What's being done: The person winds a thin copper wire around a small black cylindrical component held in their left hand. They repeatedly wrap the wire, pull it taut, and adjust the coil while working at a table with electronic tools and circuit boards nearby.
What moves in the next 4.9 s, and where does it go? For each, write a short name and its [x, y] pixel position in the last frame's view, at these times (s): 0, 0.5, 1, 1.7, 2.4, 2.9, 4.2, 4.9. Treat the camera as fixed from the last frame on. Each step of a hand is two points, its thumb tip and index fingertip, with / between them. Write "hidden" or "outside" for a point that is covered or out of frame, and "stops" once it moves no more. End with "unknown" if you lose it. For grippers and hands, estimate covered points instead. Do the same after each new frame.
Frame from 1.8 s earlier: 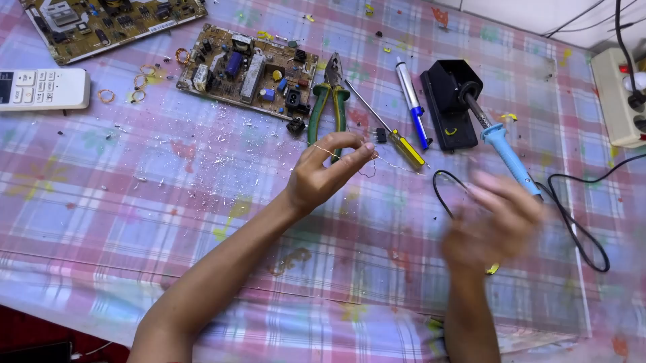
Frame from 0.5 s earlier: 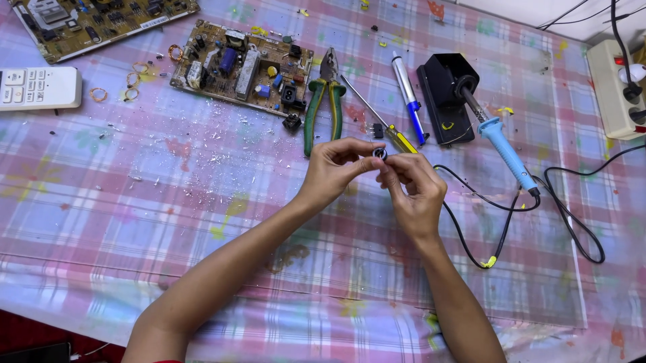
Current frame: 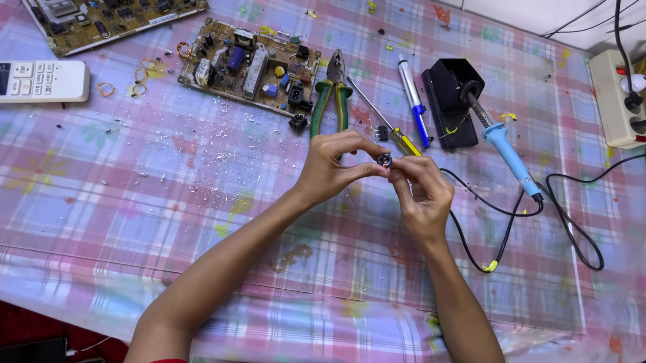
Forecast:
small black ring core: [385, 160] [377, 151] [384, 161] [364, 135] [376, 150] [368, 121] [354, 121] [349, 114]
thin copper wire: [394, 167] [452, 172] [387, 174] [377, 187] [389, 172] [418, 153] [422, 145] [438, 171]
left hand: [389, 172]/[387, 153] [384, 160]/[380, 141] [381, 160]/[382, 158] [365, 135]/[361, 130] [378, 147]/[375, 145] [373, 128]/[365, 117] [355, 126]/[350, 120] [354, 118]/[347, 107]
right hand: [396, 167]/[394, 160] [396, 163]/[392, 158] [380, 179]/[387, 169] [384, 196]/[380, 188] [387, 187]/[377, 185] [450, 160]/[426, 161] [446, 138]/[440, 143] [547, 166]/[517, 165]

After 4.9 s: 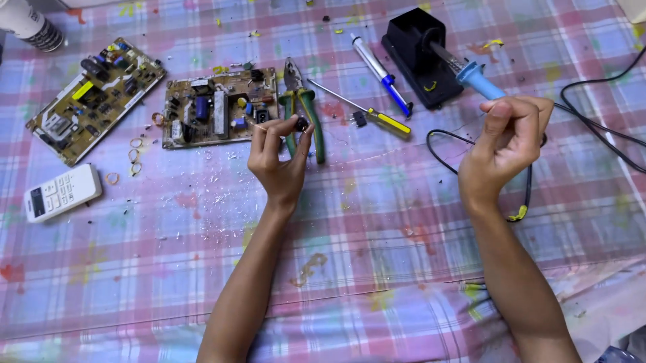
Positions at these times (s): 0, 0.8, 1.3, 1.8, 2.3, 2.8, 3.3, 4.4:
small black ring core: [302, 124] [289, 115] [346, 145] [320, 128] [344, 142] [357, 157] [353, 151] [348, 149]
thin copper wire: [404, 147] [411, 132] [347, 168] [367, 159] [354, 181] [446, 152] [461, 189] [355, 167]
left hand: [310, 124]/[296, 119] [299, 120]/[284, 111] [348, 146]/[347, 141] [324, 129]/[316, 120] [351, 149]/[339, 131] [368, 165]/[355, 151] [364, 158]/[355, 137] [344, 146]/[346, 147]
right hand: [508, 105]/[486, 111] [565, 109]/[581, 87] [349, 181]/[344, 165] [472, 120]/[474, 115] [353, 174]/[353, 161] [371, 157]/[367, 154] [371, 155]/[367, 134] [357, 170]/[357, 168]

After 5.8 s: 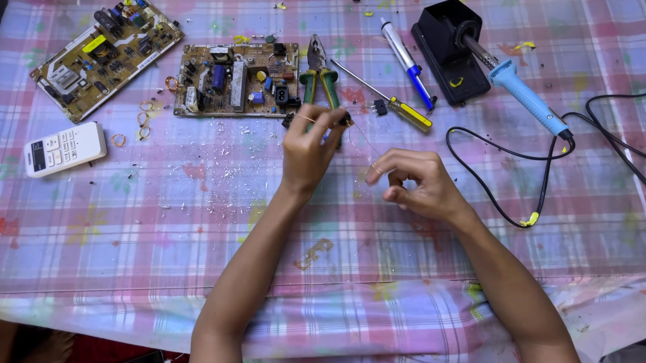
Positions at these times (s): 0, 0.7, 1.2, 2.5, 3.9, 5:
small black ring core: [346, 119] [330, 107] [322, 103] [339, 115] [368, 135] [349, 115]
thin copper wire: [376, 156] [442, 142] [461, 142] [483, 104] [396, 157] [448, 110]
left hand: [343, 119]/[341, 114] [340, 111]/[328, 101] [335, 106]/[322, 101] [350, 119]/[338, 111] [372, 135]/[372, 126] [356, 120]/[353, 102]
right hand: [382, 190]/[369, 183] [570, 115]/[534, 122] [587, 101]/[568, 103] outside [401, 154]/[398, 139] [451, 114]/[447, 109]

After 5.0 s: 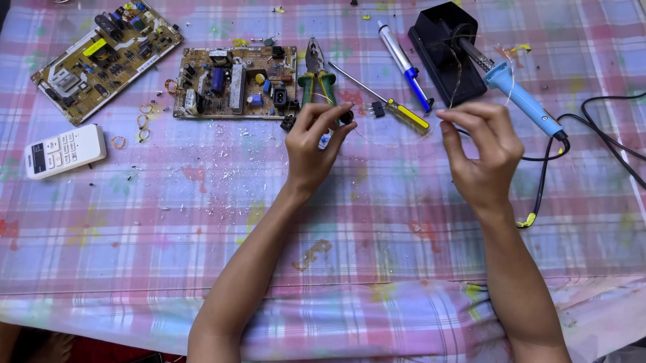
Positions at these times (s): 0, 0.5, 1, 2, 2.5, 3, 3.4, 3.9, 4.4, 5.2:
small black ring core: [346, 116] [343, 115] [365, 127] [355, 124] [373, 142] [355, 125] [371, 140] [349, 123] [365, 135] [359, 126]
thin copper wire: [444, 111] [420, 135] [372, 149] [460, 161] [389, 146] [459, 144] [385, 164] [365, 153] [381, 152] [426, 148]
left hand: [354, 121]/[350, 104] [345, 118]/[346, 104] [369, 134]/[366, 115] [366, 130]/[356, 113] [383, 147]/[375, 133] [365, 130]/[357, 124] [373, 140]/[371, 131] [344, 121]/[346, 117] [368, 135]/[371, 123] [366, 133]/[366, 117]
right hand: [447, 115]/[443, 110] [428, 132]/[418, 134] [369, 154]/[367, 143] [391, 142]/[386, 135] [387, 144]/[388, 129] [396, 140]/[389, 139] [398, 144]/[386, 138] [373, 165]/[376, 153] [385, 156]/[379, 156] [493, 131]/[467, 122]

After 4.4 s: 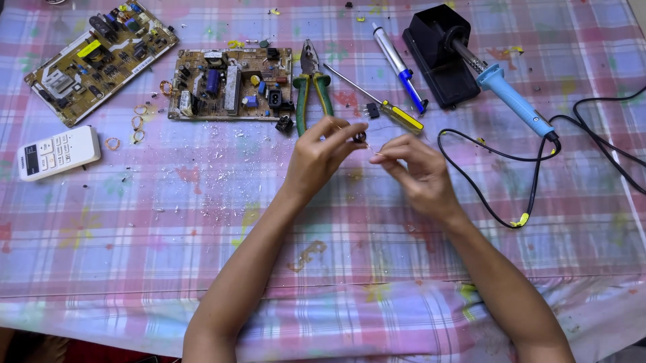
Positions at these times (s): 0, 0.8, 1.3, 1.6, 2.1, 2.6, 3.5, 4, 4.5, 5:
small black ring core: [359, 136] [354, 128] [346, 119] [351, 127] [359, 130] [362, 134] [365, 139] [365, 138] [340, 123] [347, 125]
thin copper wire: [376, 153] [420, 149] [422, 147] [421, 157] [378, 145] [380, 150] [385, 143] [395, 146] [379, 134] [377, 142]
left hand: [363, 137]/[366, 124] [361, 134]/[360, 119] [352, 127]/[349, 110] [360, 134]/[357, 120] [364, 135]/[370, 123] [368, 140]/[370, 126] [379, 148]/[373, 130] [376, 146]/[370, 128] [351, 125]/[342, 114] [358, 131]/[353, 117]
right hand: [379, 157]/[373, 157] [486, 133]/[460, 124] [478, 130]/[457, 130] [471, 127]/[442, 133] [383, 148]/[381, 140] [387, 147]/[381, 164] [385, 144]/[387, 136] [385, 147]/[393, 126] [396, 137]/[391, 132] [392, 142]/[385, 139]

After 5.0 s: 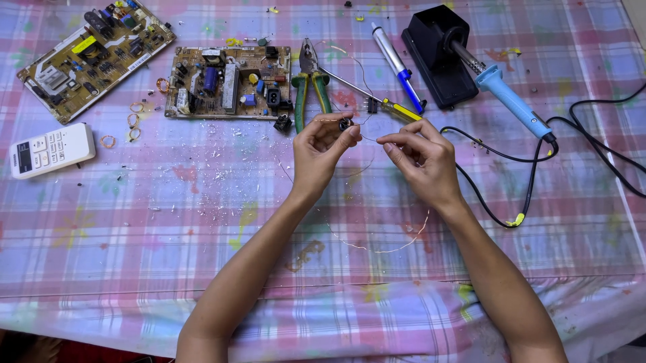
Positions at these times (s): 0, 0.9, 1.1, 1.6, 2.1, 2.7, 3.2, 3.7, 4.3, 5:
small black ring core: [345, 125] [335, 124] [348, 130] [323, 111] [312, 108] [353, 131] [340, 126] [323, 109] [324, 105] [332, 109]
thin copper wire: [376, 142] [376, 166] [377, 146] [437, 93] [437, 108] [468, 134] [471, 127] [467, 151] [386, 164] [375, 126]
left hand: [357, 131]/[351, 116] [341, 121]/[351, 116] [346, 125]/[360, 125] [325, 116]/[323, 101] [322, 113]/[319, 105] [363, 137]/[352, 124] [348, 126]/[341, 111] [327, 112]/[321, 98] [321, 109]/[327, 93] [334, 113]/[331, 101]
right hand: [390, 142]/[383, 139] [390, 172]/[384, 137] [388, 169]/[378, 152] [540, 108]/[517, 122] [581, 98]/[543, 133] [642, 130]/[645, 131] unknown

